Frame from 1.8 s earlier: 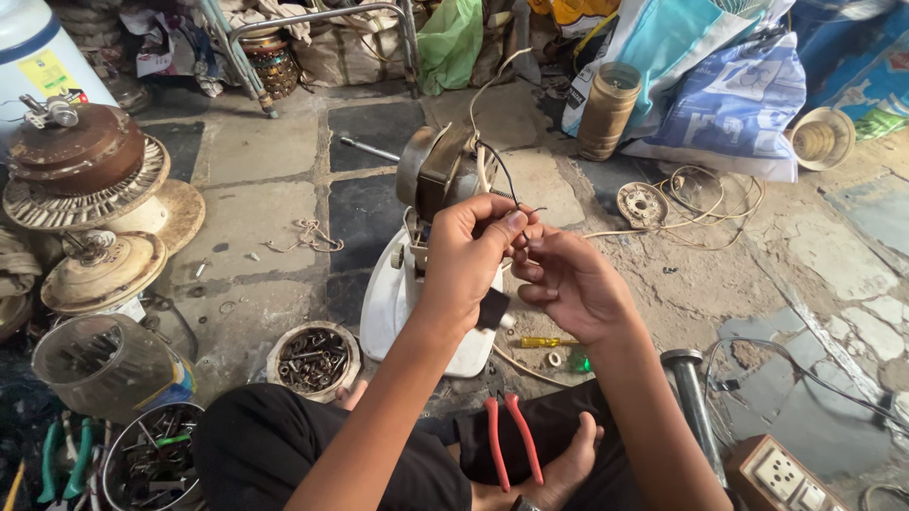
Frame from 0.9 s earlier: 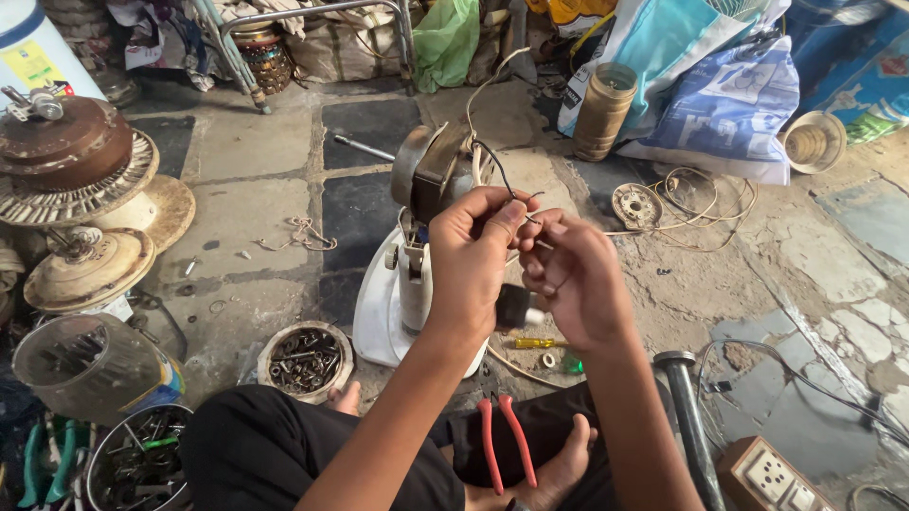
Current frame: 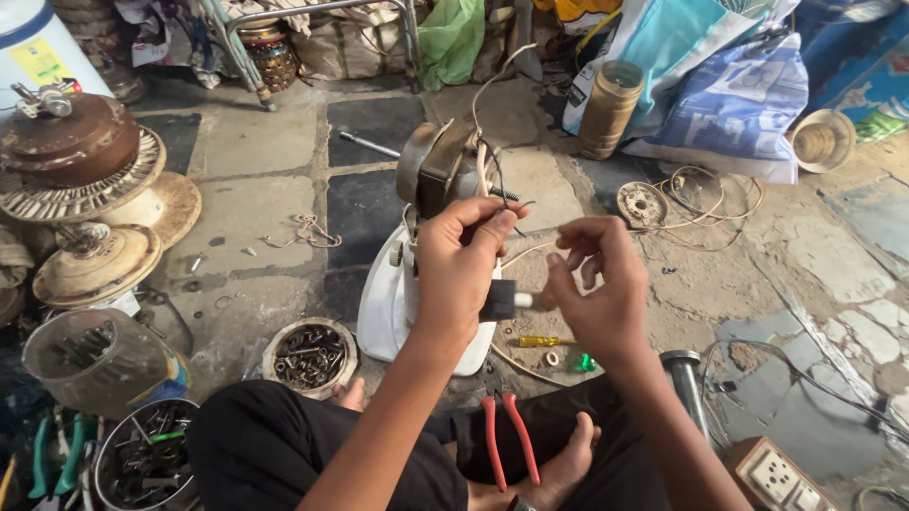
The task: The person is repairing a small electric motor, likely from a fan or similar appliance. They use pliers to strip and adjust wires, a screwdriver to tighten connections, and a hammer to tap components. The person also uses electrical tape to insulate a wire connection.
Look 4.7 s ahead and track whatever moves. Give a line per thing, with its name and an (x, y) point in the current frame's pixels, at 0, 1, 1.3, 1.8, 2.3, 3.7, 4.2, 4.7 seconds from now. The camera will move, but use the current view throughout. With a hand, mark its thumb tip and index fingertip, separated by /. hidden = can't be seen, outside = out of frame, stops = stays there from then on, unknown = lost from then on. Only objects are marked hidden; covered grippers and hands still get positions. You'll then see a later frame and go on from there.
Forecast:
black capacitor with attached fan switch: (497, 299) (510, 332) (540, 310) (535, 308) (530, 319) (540, 306) (530, 292) (528, 306)
black motor wire: (501, 176) (535, 171) (538, 169) (535, 171) (537, 166) (542, 174) stops
left hand: (513, 213)/(519, 206) (544, 235)/(547, 219) (553, 229)/(560, 218) (548, 227)/(556, 220) (547, 227)/(562, 220) (547, 230)/(558, 224) stops
right hand: (554, 259)/(570, 231) (555, 245)/(570, 211) (561, 244)/(571, 218) (564, 243)/(579, 218) (566, 235)/(584, 214) (569, 227)/(576, 219) (573, 246)/(569, 247) (568, 227)/(559, 231)

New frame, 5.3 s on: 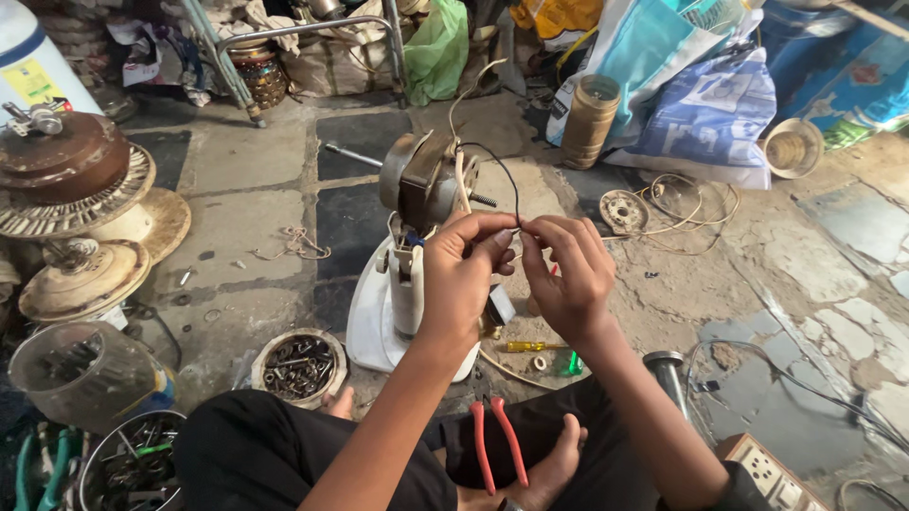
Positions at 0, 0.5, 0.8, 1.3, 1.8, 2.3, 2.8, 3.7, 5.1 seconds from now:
black capacitor with attached fan switch: (498, 305) (493, 308) (500, 317) (497, 310) (398, 330) (419, 229) (435, 221) (462, 240) (452, 264)
black motor wire: (504, 169) (503, 169) (503, 177) (503, 188) (500, 196) (506, 183) stops
thin beige motor wire: (463, 97) (463, 97) (463, 97) (463, 97) (463, 97) (470, 75) (502, 93) (513, 144) (506, 170)
left hand: (510, 234)/(520, 226) (503, 235)/(513, 226) (504, 245)/(511, 232) (471, 287)/(477, 273) (402, 202)/(410, 196) (458, 83)/(458, 80) (488, 95)/(499, 86) (505, 143)/(503, 137) (492, 173)/(491, 163)
right hand: (528, 232)/(532, 224) (522, 251)/(526, 239) (523, 242)/(529, 234) (519, 241)/(521, 240) (513, 219)/(515, 225) (520, 84)/(514, 65) (532, 110)/(530, 83) (533, 142)/(534, 156) (517, 161)/(523, 192)

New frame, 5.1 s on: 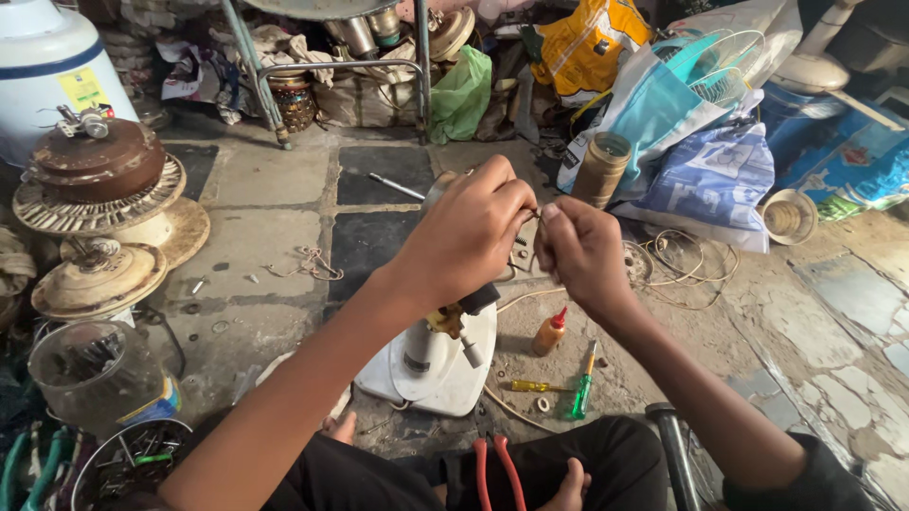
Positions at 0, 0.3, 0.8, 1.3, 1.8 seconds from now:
black capacitor with attached fan switch: (477, 299) (477, 312) (475, 337) (478, 340) (474, 354)
thin beige motor wire: (537, 216) (513, 244) (486, 216) (485, 210) (476, 227)
left hand: (527, 218)/(528, 208) (511, 237)/(511, 227) (488, 277)/(476, 256) (485, 283)/(467, 267) (362, 349)/(365, 339)
right hand: (548, 208)/(551, 237) (597, 209)/(602, 267) (565, 291)/(560, 304) (556, 305)/(559, 293) (688, 425)/(686, 415)

